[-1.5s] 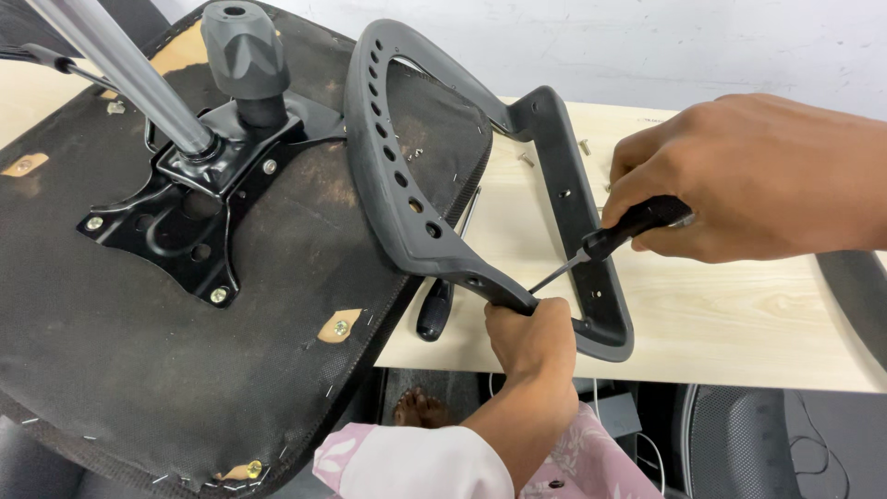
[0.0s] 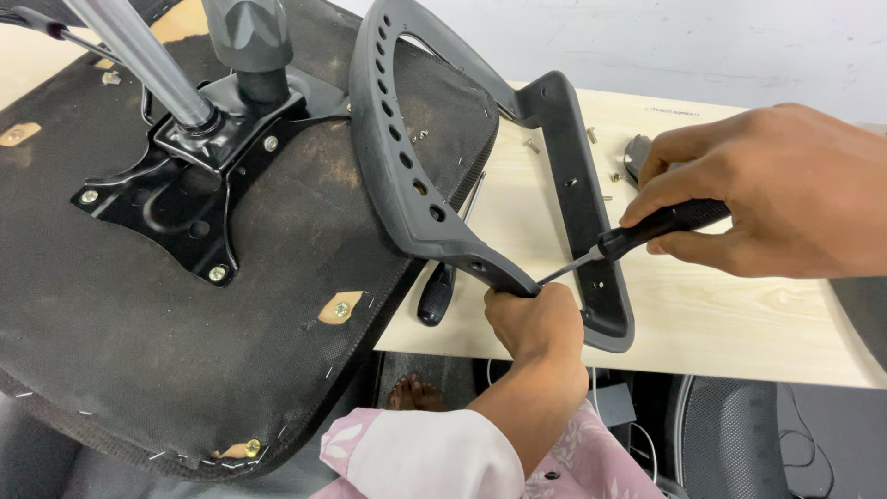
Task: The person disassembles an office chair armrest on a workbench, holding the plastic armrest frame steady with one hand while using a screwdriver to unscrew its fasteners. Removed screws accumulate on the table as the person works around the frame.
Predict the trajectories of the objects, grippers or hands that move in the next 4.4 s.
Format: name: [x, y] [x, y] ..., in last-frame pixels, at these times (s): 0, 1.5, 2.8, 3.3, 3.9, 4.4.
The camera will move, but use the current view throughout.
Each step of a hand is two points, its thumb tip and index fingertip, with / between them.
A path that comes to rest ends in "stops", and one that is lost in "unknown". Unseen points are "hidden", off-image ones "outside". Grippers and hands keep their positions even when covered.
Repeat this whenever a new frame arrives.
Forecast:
left hand: [553, 302]/[523, 283] [554, 299]/[528, 284] [553, 312]/[523, 296] [556, 310]/[532, 300] stops
right hand: [671, 252]/[644, 226] [665, 252]/[640, 224] [626, 258]/[602, 231] [643, 240]/[614, 214] [655, 248]/[624, 217] [637, 240]/[647, 218]

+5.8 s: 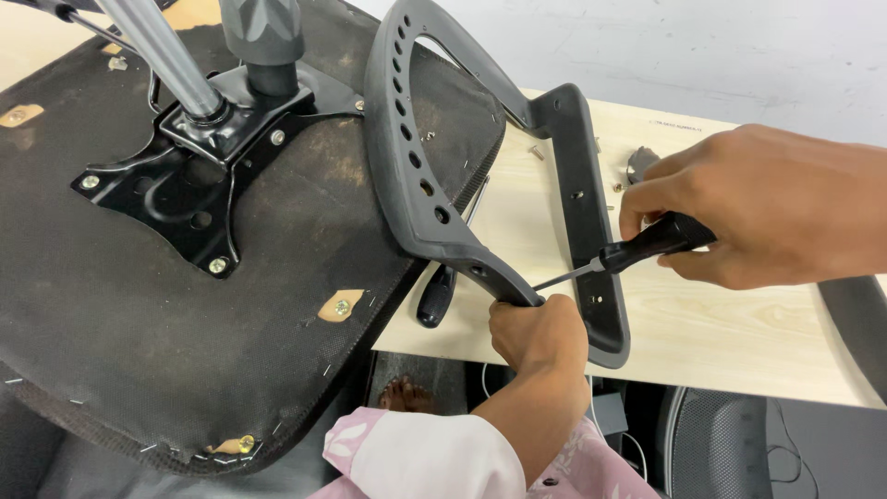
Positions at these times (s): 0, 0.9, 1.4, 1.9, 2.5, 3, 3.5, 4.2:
black-handled screwdriver: [621, 255] [610, 252] [615, 256] [603, 252] [654, 219] [703, 186] [630, 250] [519, 192]
left hand: [556, 318]/[535, 302] [558, 314]/[532, 301] [561, 314]/[544, 301] [555, 315]/[530, 304] [571, 319]/[530, 307] [469, 292]/[445, 285] [415, 272]/[415, 288] [381, 165]/[357, 150]
right hand: [677, 266]/[653, 238] [651, 261]/[664, 239] [647, 269]/[622, 236] [641, 258]/[629, 241] [695, 229]/[692, 199] [713, 214]/[680, 194] [594, 265]/[582, 266] [491, 207]/[498, 224]

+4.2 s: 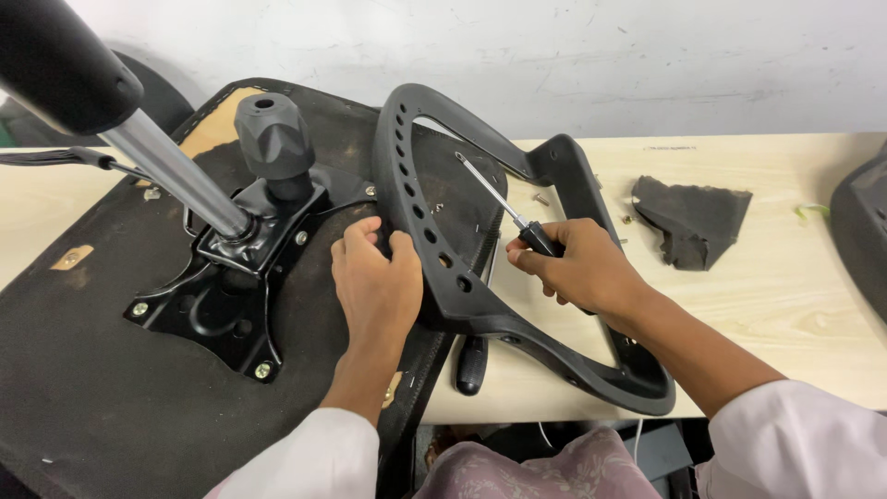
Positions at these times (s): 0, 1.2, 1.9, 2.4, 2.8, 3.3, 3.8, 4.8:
black-handled screwdriver: [534, 236] [454, 183] [499, 194] [526, 241] [529, 246] [533, 254] [538, 254] [524, 245]
left hand: [401, 237]/[377, 224] [425, 205]/[371, 189] [426, 204]/[373, 192] [431, 239]/[373, 217] [436, 264]/[377, 238] [436, 283]/[385, 259] [442, 285]/[405, 291] [453, 299]/[448, 323]
right hand: [510, 255]/[519, 268] [447, 210]/[450, 204] [473, 218]/[484, 231] [504, 272]/[510, 278] [509, 276]/[507, 281] [511, 279]/[510, 288] [511, 277]/[512, 290] [499, 269]/[500, 279]

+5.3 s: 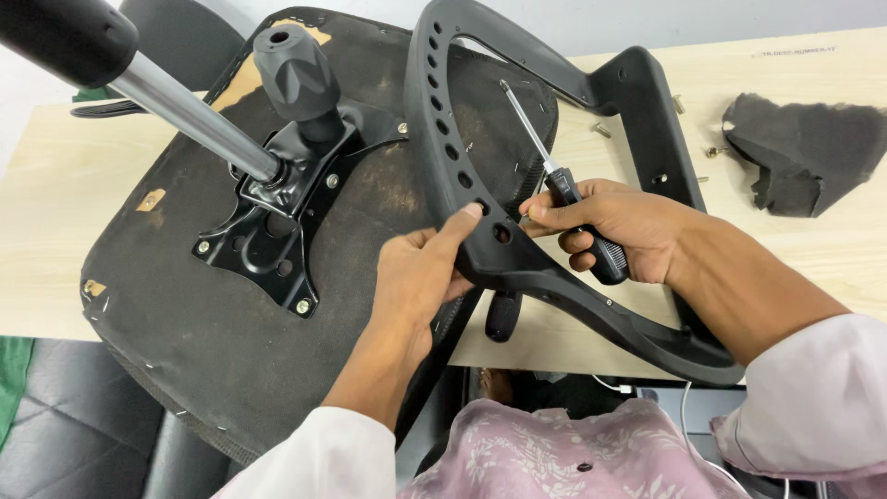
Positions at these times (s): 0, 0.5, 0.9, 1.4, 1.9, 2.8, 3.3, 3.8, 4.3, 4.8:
black-handled screwdriver: [561, 184] [557, 183] [554, 185] [549, 182] [554, 186] [536, 177] [557, 184] [561, 185] [599, 180] [638, 166]
small metal screw: [524, 219] [516, 216] [513, 215] [508, 219] [509, 221] [498, 220] [509, 219] [513, 220] [511, 221] [492, 215]
left hand: [470, 217]/[474, 250] [476, 208]/[492, 220] [481, 217]/[488, 218] [480, 218]/[487, 220] [479, 220]/[484, 220] [479, 219]/[486, 219] [496, 224]/[490, 229] [496, 221]/[485, 224] [492, 219]/[485, 219] [489, 229]/[482, 220]
right hand: [537, 215]/[532, 218] [526, 217]/[522, 223] [520, 219]/[520, 226] [520, 221]/[518, 227] [517, 223]/[525, 230] [513, 219]/[520, 229] [523, 220]/[533, 220] [528, 220]/[532, 224] [602, 209]/[604, 191] [687, 179]/[696, 151]

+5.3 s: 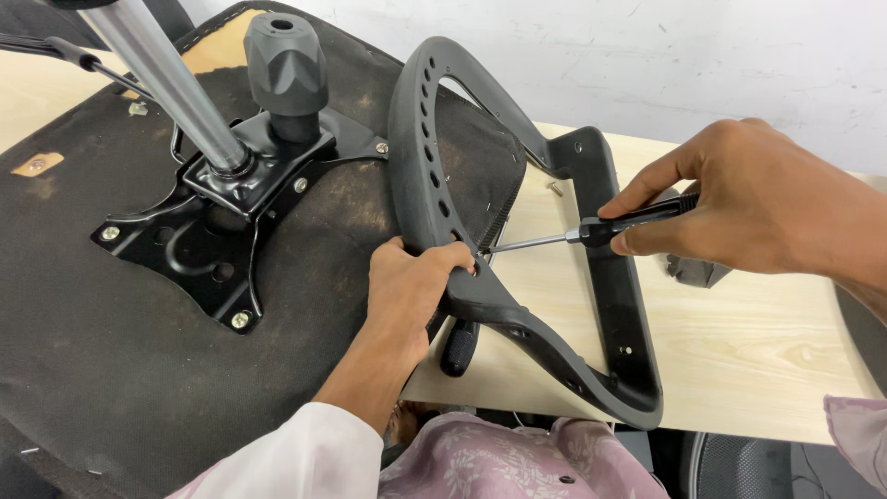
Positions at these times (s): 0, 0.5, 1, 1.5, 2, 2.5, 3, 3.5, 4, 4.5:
black-handled screwdriver: [593, 231] [585, 223] [581, 218] [579, 210] [577, 213] [574, 225] [576, 230] [569, 224] [561, 218] [569, 224]
right hand: [624, 247]/[627, 225] [619, 236]/[604, 212] [604, 240]/[603, 194] [622, 216]/[613, 192] [611, 221]/[598, 190] [621, 236]/[607, 204] [623, 254]/[631, 223] [615, 228]/[620, 206] [607, 225]/[603, 195] [623, 239]/[623, 208]

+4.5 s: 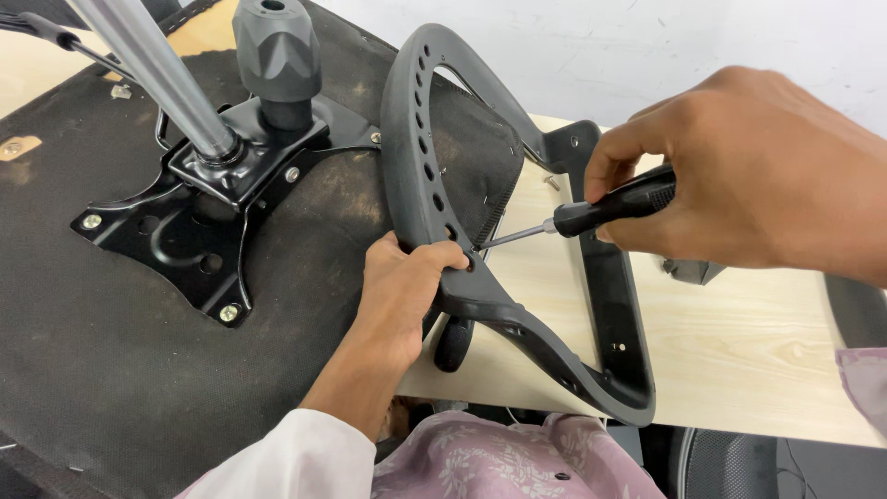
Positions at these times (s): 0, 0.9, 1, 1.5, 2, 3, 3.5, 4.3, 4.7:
black-handled screwdriver: [572, 219] [572, 207] [578, 210] [572, 206] [578, 210] [580, 210] [577, 202] stops
right hand: [628, 235]/[627, 205] [620, 213]/[615, 190] [619, 217]/[624, 192] [618, 208]/[597, 182] [618, 220]/[608, 188] [620, 218]/[618, 190] [617, 209]/[595, 180] [626, 205]/[622, 180] [611, 218]/[587, 182]

